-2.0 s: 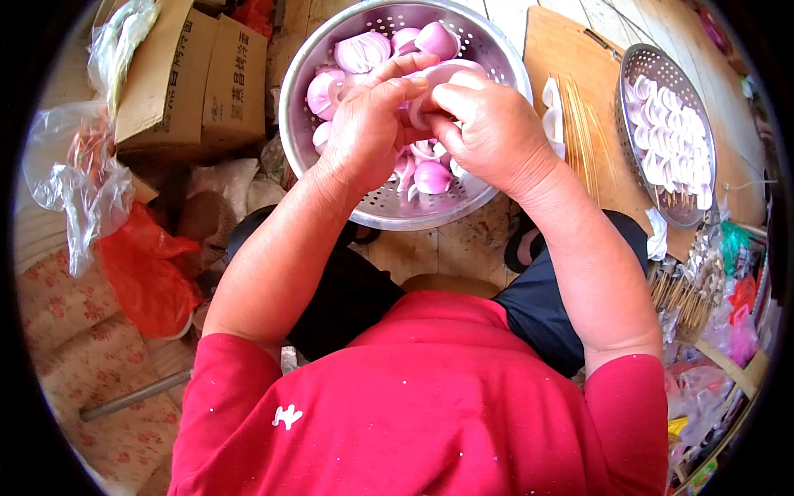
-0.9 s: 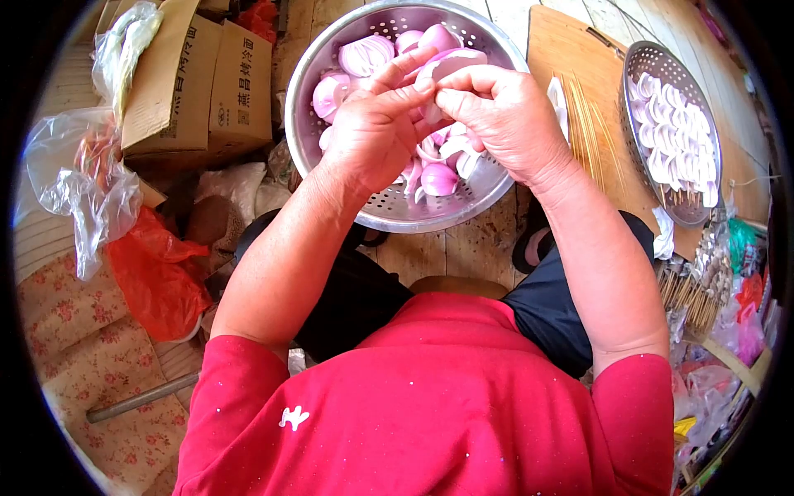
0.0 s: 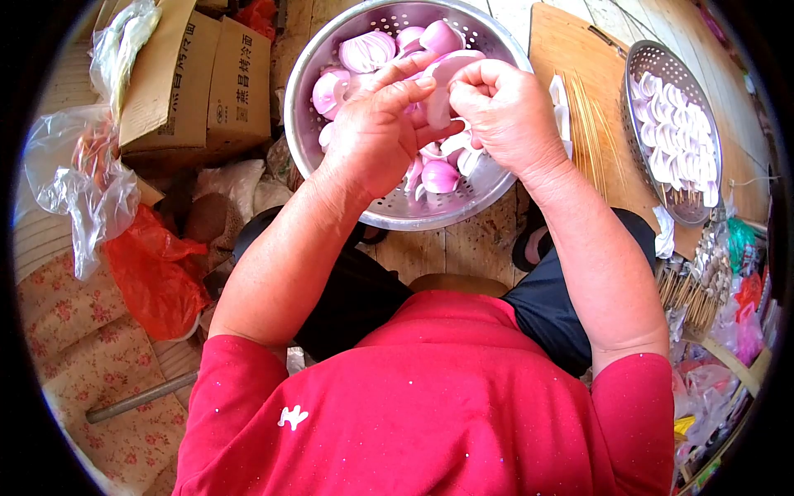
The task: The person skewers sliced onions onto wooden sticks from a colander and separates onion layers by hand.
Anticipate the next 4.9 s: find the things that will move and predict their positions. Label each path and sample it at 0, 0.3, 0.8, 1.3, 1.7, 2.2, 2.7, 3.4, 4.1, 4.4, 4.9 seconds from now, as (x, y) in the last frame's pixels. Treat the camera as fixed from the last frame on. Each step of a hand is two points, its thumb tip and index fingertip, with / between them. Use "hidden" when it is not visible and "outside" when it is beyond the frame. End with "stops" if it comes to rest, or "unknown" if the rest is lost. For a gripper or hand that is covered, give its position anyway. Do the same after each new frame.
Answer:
curved red onion layer: (447, 77) (441, 78) (451, 81) (436, 115) (436, 117) (435, 125) (447, 123) (453, 78) (457, 83) (459, 82) (444, 75)
left hand: (426, 79)/(434, 60) (417, 75)/(429, 59) (434, 85)/(444, 66) (423, 85)/(451, 97) (424, 85)/(448, 99) (434, 93)/(449, 100) (428, 100)/(447, 111) (459, 106)/(444, 63) (473, 116)/(454, 73) (466, 110)/(454, 75) (421, 73)/(429, 58)
right hand: (454, 92)/(457, 98) (453, 86)/(446, 94) (446, 103)/(449, 98) (458, 103)/(463, 102) (456, 107)/(449, 97) (446, 125)/(444, 120) (478, 90)/(482, 90) (470, 79)/(462, 78) (471, 80)/(464, 78) (472, 77)/(466, 78) (483, 78)/(464, 76)

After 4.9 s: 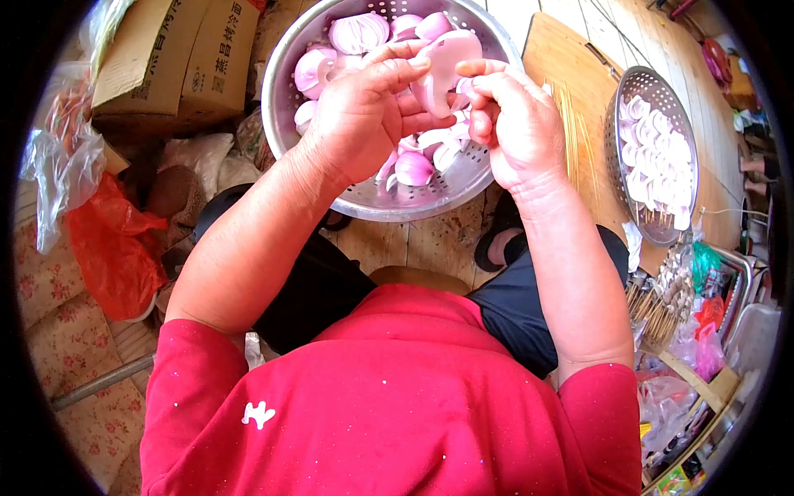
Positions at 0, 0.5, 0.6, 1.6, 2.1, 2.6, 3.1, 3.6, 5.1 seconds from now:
curved red onion layer: (444, 67) (458, 76) (458, 76) (412, 46) (458, 69) (454, 71) (461, 70) (461, 74) (426, 56)
left hand: (423, 60)/(431, 47) (464, 91)/(454, 69) (464, 94)/(454, 71) (387, 41)/(405, 38) (456, 93)/(450, 60) (426, 72)/(443, 52) (465, 95)/(454, 51) (467, 105)/(461, 57) (385, 37)/(417, 48)
right hand: (484, 76)/(464, 70) (472, 69)/(469, 66) (472, 70)/(468, 65) (501, 73)/(488, 75) (473, 70)/(466, 70) (469, 80)/(459, 77) (474, 81)/(464, 78) (469, 84)/(460, 78) (467, 250)/(476, 244)

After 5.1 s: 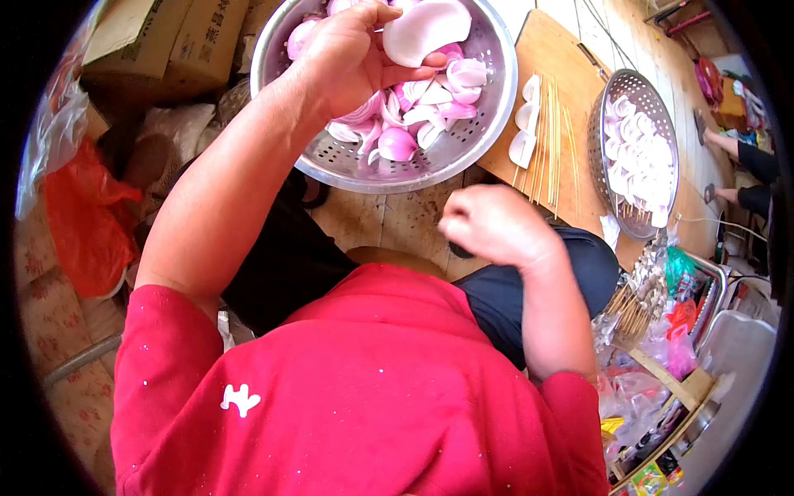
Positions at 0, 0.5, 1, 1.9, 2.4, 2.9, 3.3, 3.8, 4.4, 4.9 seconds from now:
curved red onion layer: (426, 31) (424, 41) (418, 71) (407, 105) hidden hidden hidden hidden hidden hidden
layered red onion wedge: (360, 110) (360, 110) (360, 110) (363, 126) (404, 102) (444, 42) (440, 49) (449, 65) (447, 78) (384, 14)
small white onion core piece: hidden hidden hidden hidden hidden hidden hidden hidden (476, 95) (417, 122)
left hand: (391, 7)/(418, 23) (405, 19)/(417, 33) (390, 58)/(404, 49) (357, 125)/(354, 98) (388, 124)/(392, 92) (453, 95)/(456, 37) (458, 92)/(439, 20) (450, 101)/(452, 28) (445, 110)/(449, 39) (380, 20)/(396, 21)
right hand: (450, 223)/(458, 220) (425, 253)/(420, 246) (427, 242)/(425, 238) (418, 185)/(420, 178) (428, 95)/(438, 87) (467, 61)/(473, 26) (450, 73)/(479, 28) (440, 81)/(464, 50) (455, 96)/(463, 63) (438, 112)/(430, 61)

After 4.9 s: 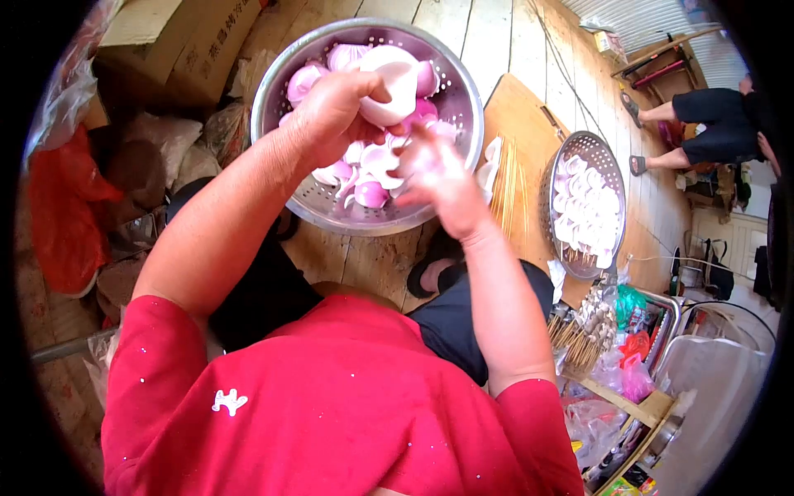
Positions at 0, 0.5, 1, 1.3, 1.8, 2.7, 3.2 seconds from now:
layered red onion wedge: (387, 87) (428, 114) (468, 154) (460, 160) (452, 159) (403, 106) (422, 157)
small white onion core piece: (394, 176) (343, 197) stops
left hand: (384, 94)/(394, 92) (409, 118)/(426, 105) (437, 177)/(459, 143) (417, 186)/(448, 143) (411, 184)/(445, 147) (389, 121)/(400, 106) (390, 176)/(423, 141)
right hand: (417, 174)/(414, 128) (446, 152)/(448, 136) (447, 195)/(452, 176) (442, 198)/(443, 183) (436, 196)/(438, 183) (447, 151)/(447, 141) (409, 183)/(407, 164)

